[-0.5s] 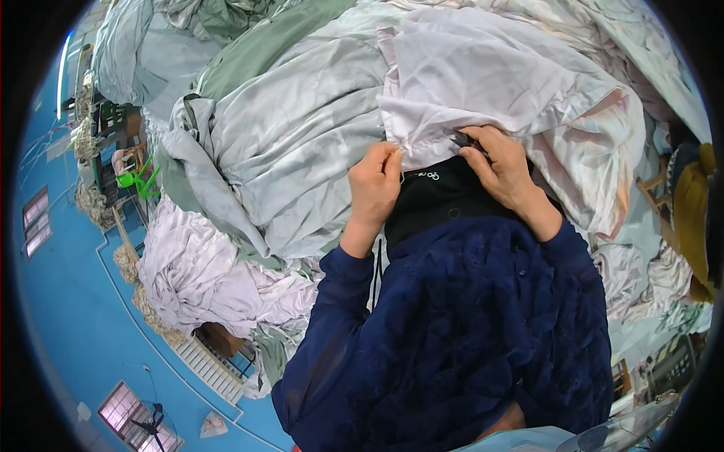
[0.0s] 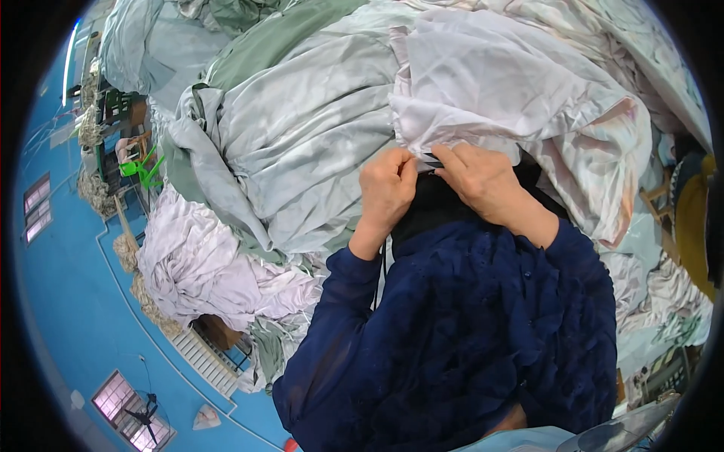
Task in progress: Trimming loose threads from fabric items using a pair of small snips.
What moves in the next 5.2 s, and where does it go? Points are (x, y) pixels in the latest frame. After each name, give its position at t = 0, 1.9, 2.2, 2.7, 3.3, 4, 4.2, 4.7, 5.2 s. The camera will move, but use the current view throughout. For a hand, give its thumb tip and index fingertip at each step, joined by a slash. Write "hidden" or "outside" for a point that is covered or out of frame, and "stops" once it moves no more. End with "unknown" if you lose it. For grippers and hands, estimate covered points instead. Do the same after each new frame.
pale lilac fabric item: (498, 88) (507, 84) (504, 85) (500, 84) (501, 85) (511, 81) stops
small black thread snips: (436, 164) (498, 141) (479, 150) (443, 161) (443, 156) (495, 114) stops
left hand: (410, 160)/(410, 161) (448, 141)/(442, 142) (430, 144)/(430, 150) (426, 151)/(428, 157) (428, 153)/(430, 159) (448, 137)/(450, 133) (459, 136)/(457, 128) (448, 139)/(443, 140) (456, 137)/(448, 135)
right hand: (447, 174)/(440, 151) (492, 146)/(496, 126) (480, 157)/(483, 138) (459, 172)/(454, 152) (458, 165)/(452, 152) (506, 122)/(497, 112) (508, 115)/(496, 106) stops

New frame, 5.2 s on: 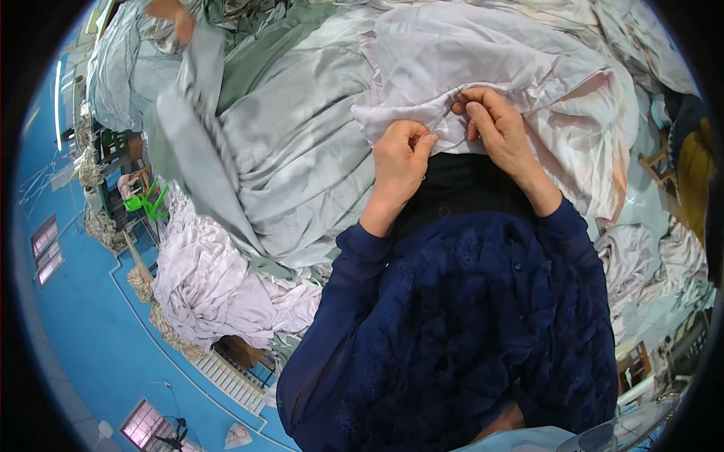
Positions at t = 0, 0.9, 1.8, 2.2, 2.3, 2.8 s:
small black thread snips: (463, 104) (463, 104) (464, 113) (453, 148) (445, 154) (429, 162)
left hand: (429, 135)/(422, 135) (394, 164)/(389, 171) (431, 132)/(422, 133) (414, 157)/(411, 161) (413, 160)/(411, 164) (414, 165)/(412, 168)
right hand: (471, 106)/(461, 96) (470, 107)/(460, 97) (465, 120)/(462, 105) (455, 156)/(451, 135) (453, 163)/(447, 142) (444, 169)/(436, 152)

